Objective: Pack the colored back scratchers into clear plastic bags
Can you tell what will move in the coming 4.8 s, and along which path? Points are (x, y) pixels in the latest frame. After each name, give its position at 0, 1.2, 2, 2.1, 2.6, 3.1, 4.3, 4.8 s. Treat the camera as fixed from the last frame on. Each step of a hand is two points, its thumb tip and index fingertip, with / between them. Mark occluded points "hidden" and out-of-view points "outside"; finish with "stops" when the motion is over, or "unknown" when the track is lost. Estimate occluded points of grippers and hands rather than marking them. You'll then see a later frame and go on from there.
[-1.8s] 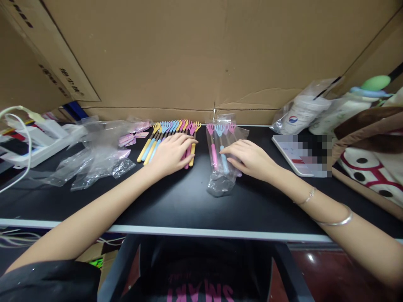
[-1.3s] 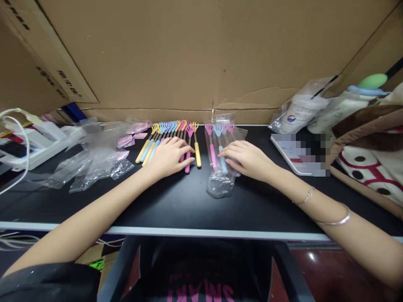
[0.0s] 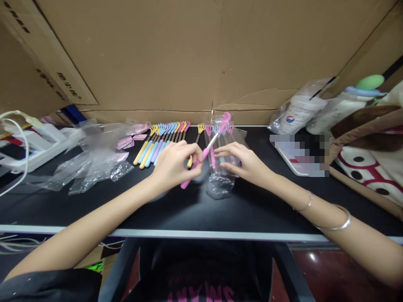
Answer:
pink back scratcher: (207, 150) (241, 140) (255, 133) (259, 130) (257, 134) (246, 135) (239, 157) (239, 158)
clear plastic bag: (220, 175) (220, 175) (229, 163) (228, 165) (201, 166) (205, 169) (201, 160) (202, 160)
left hand: (197, 162)/(197, 163) (192, 160)/(193, 152) (221, 167)/(231, 169) (224, 167)/(227, 170) (218, 175)/(223, 170) (209, 181)/(213, 161) (205, 163)/(206, 149) (205, 165)/(207, 151)
right hand: (220, 164)/(215, 157) (237, 137)/(229, 144) (251, 125)/(243, 132) (253, 123)/(247, 130) (246, 130)/(247, 131) (242, 133)/(236, 139) (242, 158)/(245, 166) (241, 159)/(248, 167)

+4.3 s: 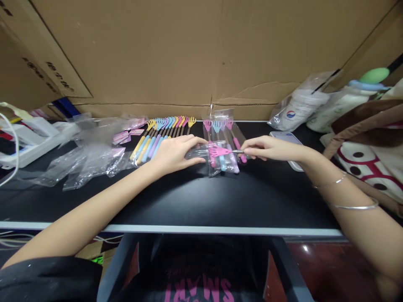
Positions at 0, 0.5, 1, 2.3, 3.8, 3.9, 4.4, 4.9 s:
pink back scratcher: (239, 152) (238, 153) (236, 157) (229, 146) (225, 148) (224, 147) (217, 150) (222, 146)
clear plastic bag: (200, 155) (201, 155) (201, 157) (195, 146) (193, 145) (193, 145) (196, 149) (202, 146)
left hand: (204, 159)/(205, 144) (204, 160)/(206, 146) (207, 164)/(208, 149) (198, 150)/(204, 133) (196, 148)/(198, 139) (196, 148)/(199, 138) (204, 156)/(208, 145) (195, 151)/(201, 133)
right hand: (242, 153)/(244, 161) (241, 154)/(248, 162) (239, 158)/(246, 165) (237, 149)/(240, 154) (244, 157)/(244, 162) (242, 155)/(243, 161) (233, 155)/(230, 157) (237, 151)/(236, 151)

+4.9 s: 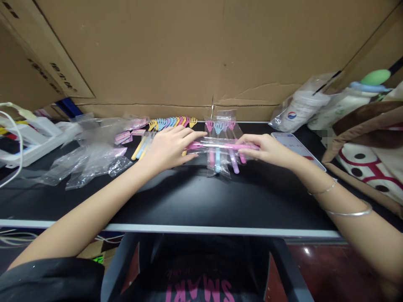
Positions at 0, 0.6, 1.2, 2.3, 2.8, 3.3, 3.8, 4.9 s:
pink back scratcher: (223, 147) (225, 146) (220, 151) (220, 139) (214, 147) (212, 145) (214, 141) (212, 160)
clear plastic bag: (203, 146) (210, 145) (217, 153) (224, 134) (227, 140) (229, 138) (228, 137) (212, 165)
left hand: (196, 151)/(202, 134) (190, 149)/(198, 137) (193, 153)/(204, 145) (192, 151)/(198, 141) (195, 154)/(201, 146) (201, 152)/(204, 144) (198, 149)/(199, 143) (205, 157)/(210, 154)
right hand: (238, 152)/(236, 151) (242, 151)/(244, 148) (235, 155)/(232, 150) (260, 125)/(255, 126) (249, 136)/(244, 135) (245, 129)/(233, 134) (252, 131)/(237, 133) (210, 190)/(213, 181)

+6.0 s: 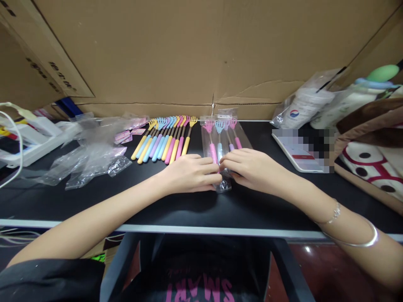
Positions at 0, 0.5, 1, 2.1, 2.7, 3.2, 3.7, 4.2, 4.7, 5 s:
left hand: (221, 185)/(212, 177) (215, 176)/(208, 175) (212, 165)/(203, 167) (214, 167)/(196, 168) (213, 164)/(208, 168) (217, 160)/(212, 171) (219, 182)/(223, 172) (217, 176)/(216, 167) (219, 176)/(212, 169) (218, 170)/(211, 167)
right hand: (232, 170)/(224, 170) (225, 177)/(225, 178) (221, 166)/(227, 170) (223, 167)/(224, 167) (220, 168)/(221, 169) (219, 169)/(221, 172) (226, 165)/(225, 169) (223, 176)/(225, 168) (224, 175)/(226, 173) (224, 168)/(224, 169)

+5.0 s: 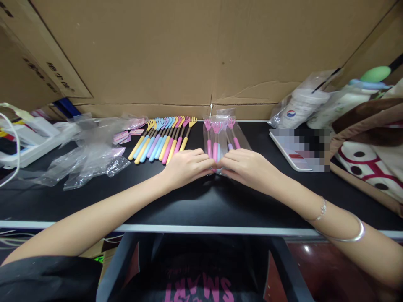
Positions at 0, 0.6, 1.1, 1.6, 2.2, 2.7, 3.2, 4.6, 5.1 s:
clear plastic bag: hidden hidden hidden hidden hidden hidden (99, 131) (63, 58) (214, 159)
left hand: (216, 170)/(209, 166) (213, 164)/(208, 165) (216, 167)/(208, 167) (216, 170)/(210, 169) (209, 167)/(207, 162) (138, 123)/(136, 120) (131, 127)/(130, 126) (86, 73)/(82, 70) (213, 158)/(210, 160)
right hand: (222, 167)/(222, 168) (220, 168)/(219, 166) (219, 170)/(219, 166) (221, 171)/(219, 167) (222, 173)/(220, 169) (223, 174)/(218, 170) (222, 174)/(218, 169) (223, 170)/(213, 159) (224, 157)/(221, 151)

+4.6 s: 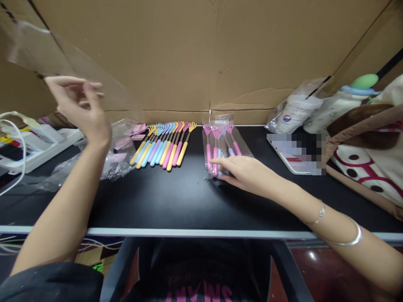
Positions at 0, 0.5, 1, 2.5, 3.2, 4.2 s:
clear plastic bag: (72, 71) (212, 163) (213, 162) (217, 154) (210, 139) (193, 128)
left hand: (92, 84)/(88, 82) (211, 162)/(208, 164) (211, 167)/(209, 161) (201, 162)/(208, 152) (188, 143)/(200, 140) (174, 128)/(178, 129)
right hand: (222, 174)/(212, 164) (222, 161)/(219, 156) (224, 158)/(221, 156) (226, 155)/(226, 151) (236, 142)/(236, 139) (181, 150)/(185, 149)

